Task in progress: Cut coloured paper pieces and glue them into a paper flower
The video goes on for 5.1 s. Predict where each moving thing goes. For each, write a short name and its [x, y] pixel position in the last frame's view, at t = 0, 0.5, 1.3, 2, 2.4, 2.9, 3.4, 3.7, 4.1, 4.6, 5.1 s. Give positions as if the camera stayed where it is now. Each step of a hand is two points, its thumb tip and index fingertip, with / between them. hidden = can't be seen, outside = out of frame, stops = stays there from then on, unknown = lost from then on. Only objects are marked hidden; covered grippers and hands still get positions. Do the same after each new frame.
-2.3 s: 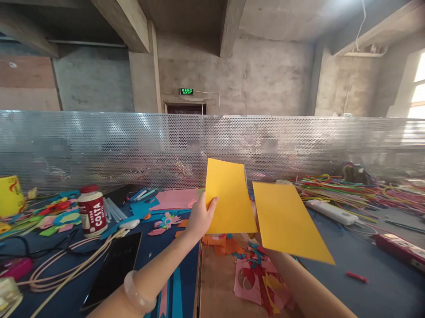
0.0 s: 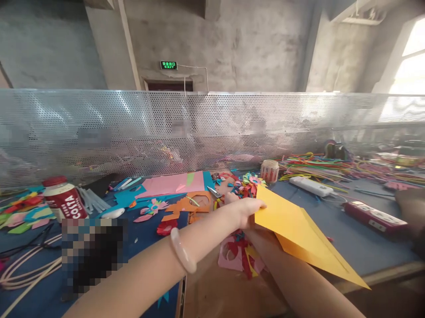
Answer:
yellow paper sheet: hidden [284, 203] [161, 182] hidden hidden [144, 171] stops
yellow paper sheet: hidden [317, 237] [200, 193] [223, 168] [209, 185] [200, 189] [183, 199] [182, 202] [182, 204] [189, 209] [189, 210]

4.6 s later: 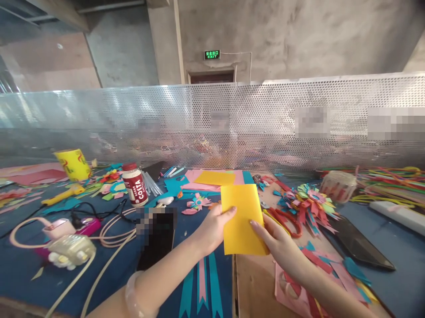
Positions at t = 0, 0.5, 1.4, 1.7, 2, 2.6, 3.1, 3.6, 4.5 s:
right hand: [252, 222]/[243, 214] [252, 222]/[243, 215] [252, 223]/[244, 218] [253, 224]/[244, 219] [252, 224]/[244, 218] [253, 224]/[245, 219] [252, 224]/[245, 220] [252, 224]/[244, 219] [251, 232]/[239, 228]

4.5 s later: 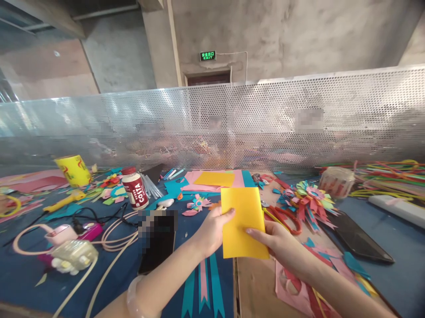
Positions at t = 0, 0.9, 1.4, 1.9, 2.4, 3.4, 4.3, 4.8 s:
yellow paper sheet: [243, 223] [243, 223] [243, 223] [242, 223] [240, 224] [243, 229] [244, 236] [245, 238]
left hand: [237, 209]/[244, 206] [237, 209]/[244, 205] [237, 209]/[244, 205] [236, 207]/[241, 202] [233, 205]/[238, 202] [239, 209]/[244, 208] [242, 217]/[243, 224] [244, 219]/[243, 226]
right hand: [249, 231]/[238, 227] [248, 229]/[238, 227] [248, 230]/[238, 227] [246, 230]/[239, 234] [250, 230]/[239, 238] [255, 224]/[244, 222] [261, 218]/[254, 219] [265, 211]/[266, 220]

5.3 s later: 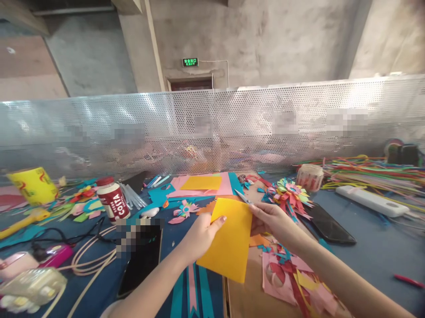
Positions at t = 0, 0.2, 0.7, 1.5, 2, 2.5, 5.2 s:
yellow paper sheet: [228, 238] [223, 227] [220, 221] [216, 215] [226, 218] [230, 207] [302, 231]
right hand: [249, 209]/[245, 219] [239, 226]/[237, 238] [233, 233]/[231, 241] [233, 237]/[230, 234] [221, 253]/[236, 200] [254, 214]/[242, 198] unknown

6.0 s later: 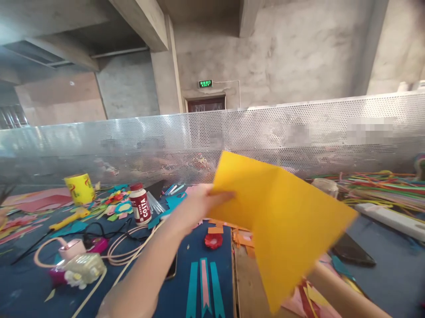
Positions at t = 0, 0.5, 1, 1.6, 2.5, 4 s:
yellow paper sheet: [276, 216] [209, 140] [248, 162] [253, 164] [258, 168] [260, 170]
left hand: [235, 193]/[237, 193] [195, 153]/[193, 156] [226, 168]/[225, 176] [229, 170]/[229, 176] [232, 176]/[230, 180] [232, 175]/[231, 181]

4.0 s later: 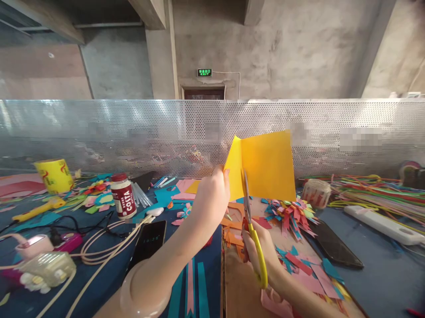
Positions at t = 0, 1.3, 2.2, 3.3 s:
yellow paper sheet: [260, 167] [263, 175] [267, 177] [273, 184]
scissors with yellow and red handles: [251, 226] [253, 224] [255, 224] [259, 221]
left hand: [229, 171]/[227, 177] [233, 175]/[230, 182] [237, 178]/[236, 187] [243, 183]/[241, 192]
right hand: [243, 232]/[249, 238] [237, 228]/[238, 226] [246, 218]/[245, 232] [250, 213]/[247, 225]

